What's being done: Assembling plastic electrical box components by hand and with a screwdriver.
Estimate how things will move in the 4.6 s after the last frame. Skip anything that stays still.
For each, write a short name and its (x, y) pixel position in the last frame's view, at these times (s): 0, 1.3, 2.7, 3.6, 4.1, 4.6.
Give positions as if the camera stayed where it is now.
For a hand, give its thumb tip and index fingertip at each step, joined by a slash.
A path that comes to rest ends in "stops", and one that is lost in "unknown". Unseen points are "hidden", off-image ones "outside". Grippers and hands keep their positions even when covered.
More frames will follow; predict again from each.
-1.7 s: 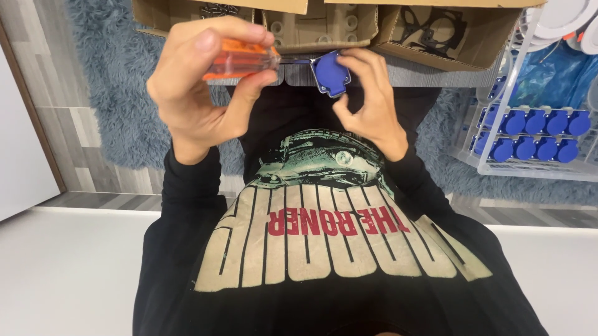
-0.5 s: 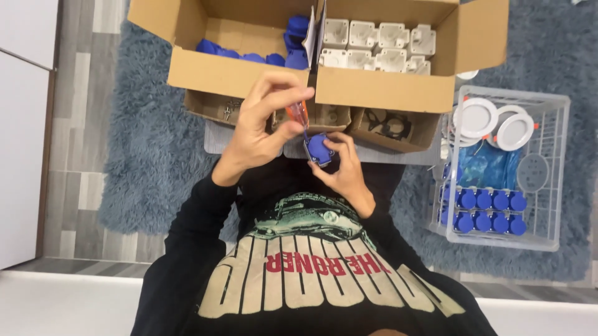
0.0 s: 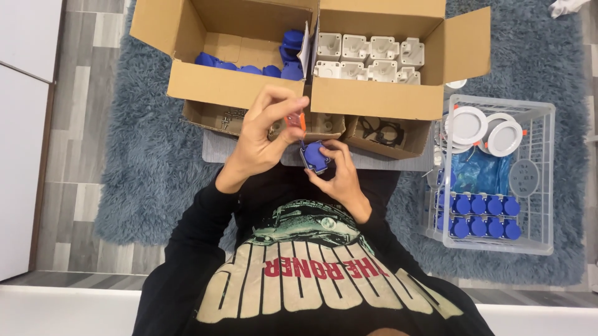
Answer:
left hand: (298, 131)/(309, 97) (303, 139)/(311, 103) (306, 138)/(309, 101) (310, 148)/(306, 108) (310, 145)/(310, 108) (306, 141)/(307, 106)

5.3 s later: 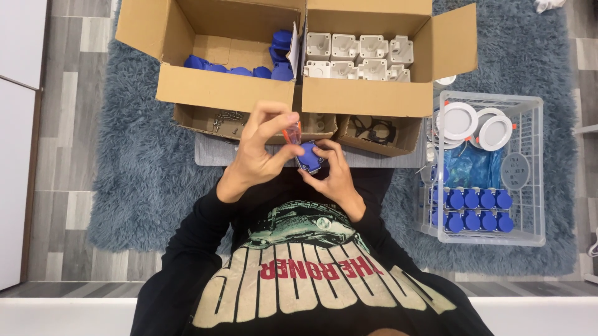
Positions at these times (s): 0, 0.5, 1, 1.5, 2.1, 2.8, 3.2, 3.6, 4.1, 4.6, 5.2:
orange-handled screwdriver: (292, 133) (292, 133) (284, 146) (297, 213) hidden hidden hidden hidden hidden hidden hidden
assembled white box with blue lid: (309, 158) (309, 156) (308, 156) (317, 157) (329, 170) (317, 174) (312, 180) (315, 173) (313, 178) (315, 175) (311, 180)
left hand: (298, 146)/(300, 113) (297, 145)/(300, 112) (295, 157)/(291, 127) (291, 210)/(305, 211) (301, 198)/(313, 183) (313, 192)/(312, 155) (300, 170)/(313, 158) (314, 193)/(315, 158) (308, 179)/(310, 154) (312, 188)/(311, 162) (311, 185)/(311, 161)
right hand: (300, 170)/(315, 150) (300, 170)/(315, 150) (300, 167)/(312, 149) (312, 169)/(328, 140) (331, 186)/(338, 154) (320, 189)/(326, 152) (317, 194)/(317, 168) (322, 186)/(322, 155) (320, 193)/(321, 159) (321, 186)/(320, 156) (315, 194)/(316, 158)

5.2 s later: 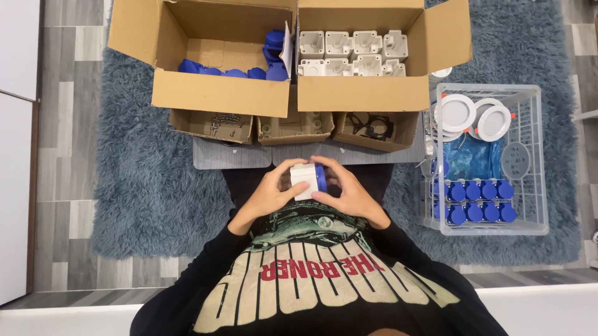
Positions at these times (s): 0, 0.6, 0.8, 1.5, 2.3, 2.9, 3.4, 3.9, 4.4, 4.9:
assembled white box with blue lid: (307, 180) (306, 180) (309, 175) (312, 175) (315, 178) (317, 178) (325, 171) (350, 174) (489, 165) (451, 169)
left hand: (308, 185)/(307, 162) (302, 181)/(306, 163) (309, 190)/(307, 162) (310, 188)/(309, 160) (313, 197)/(312, 163) (313, 195)/(313, 163) (325, 191)/(325, 158) (342, 193)/(349, 177) (321, 185)/(330, 169) (232, 55)/(227, 34)
right hand: (313, 194)/(311, 158) (314, 190)/(312, 163) (319, 183)/(315, 158) (321, 184)/(317, 156) (321, 180)/(318, 157) (321, 182)/(319, 157) (338, 176)/(334, 150) (365, 184)/(352, 158) (481, 170)/(499, 153) (447, 165)/(452, 158)

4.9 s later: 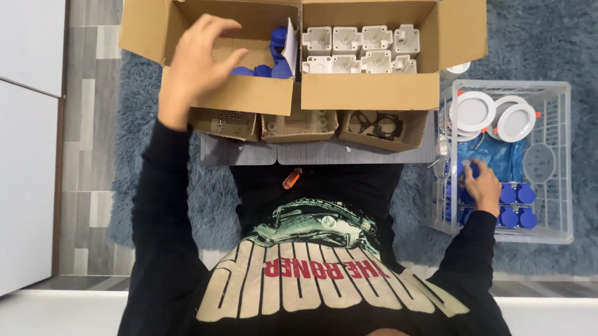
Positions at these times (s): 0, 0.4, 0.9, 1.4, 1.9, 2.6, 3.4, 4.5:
assembled white box with blue lid: (471, 170) (465, 169) (451, 159) stops
blue socket cover with black insert: hidden (263, 68) (266, 65) (257, 46) (293, 154) (312, 151) (310, 156) (317, 151)
black rubber gasket: hidden hidden hidden hidden hidden (383, 127) (384, 128) (317, 152)
left hand: (243, 54)/(239, 33) (252, 69)/(237, 48) (260, 74)/(264, 63) (257, 60)/(260, 38) (291, 160)/(300, 151) (311, 160)/(318, 159) (312, 172)/(308, 166) (307, 161)/(309, 161)
right hand: (466, 166)/(473, 159) (462, 165)/(467, 156) (464, 119)/(459, 108) (373, 126)/(376, 134) (376, 122)/(387, 131) (397, 128)/(393, 123) (397, 133)/(403, 127) (328, 161)/(327, 158)

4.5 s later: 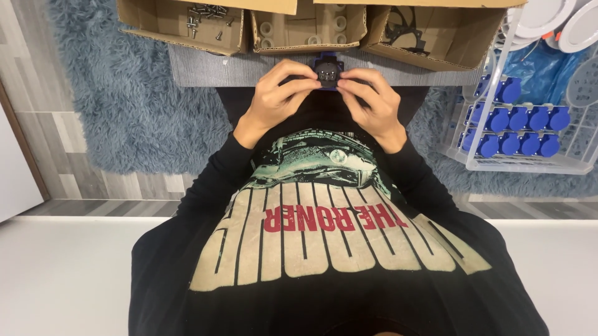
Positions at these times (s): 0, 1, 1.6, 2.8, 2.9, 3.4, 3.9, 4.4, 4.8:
blue socket cover with black insert: (327, 72) (325, 73) (325, 73) (330, 90) (332, 92) (318, 97) (309, 89) (310, 89) (302, 80)
black rubber gasket: (327, 74) (325, 74) (325, 74) (330, 94) (331, 95) (319, 100) (311, 91) (312, 90) (306, 81)
left hand: (313, 87)/(318, 86) (311, 85)/(313, 84) (326, 96)/(310, 67) (335, 107)/(319, 71) (328, 107)/(317, 76) (306, 93)/(300, 95) (294, 84)/(290, 89) (299, 89)/(289, 80) (294, 86)/(293, 52)
right hand: (340, 86)/(340, 82) (338, 89)/(337, 88) (341, 88)/(339, 86) (347, 81)/(350, 75) (347, 84)/(350, 78) outside outside outside outside

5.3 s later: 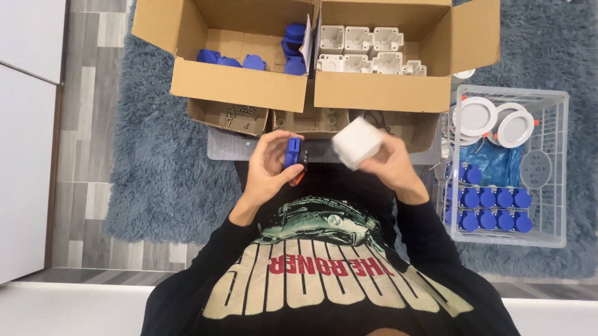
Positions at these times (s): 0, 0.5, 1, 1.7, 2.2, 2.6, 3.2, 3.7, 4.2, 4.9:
blue socket cover with black insert: (295, 154) (319, 172) (321, 169) (314, 167) (297, 170) (286, 164) (276, 161) (274, 160) (283, 166) (282, 166)
white plastic box base: (356, 143) (334, 164) (337, 164) (330, 164) (309, 160) (299, 156) (289, 156) (288, 153) (299, 161) (299, 162)
left hand: (305, 168)/(290, 132) (328, 185)/(324, 158) (330, 188)/(328, 154) (321, 185)/(319, 146) (309, 173)/(307, 146) (298, 162)/(295, 143) (282, 157)/(282, 143) (281, 159)/(282, 142) (293, 162)/(292, 149) (292, 161)/(293, 149)
right hand: (359, 164)/(358, 133) (324, 182)/(330, 144) (326, 173)/(332, 147) (320, 173)/(330, 146) (307, 184)/(307, 143) (304, 137)/(297, 123) (303, 128)/(307, 123) (303, 120)/(326, 131) (295, 123)/(321, 135) (326, 146)/(323, 136)

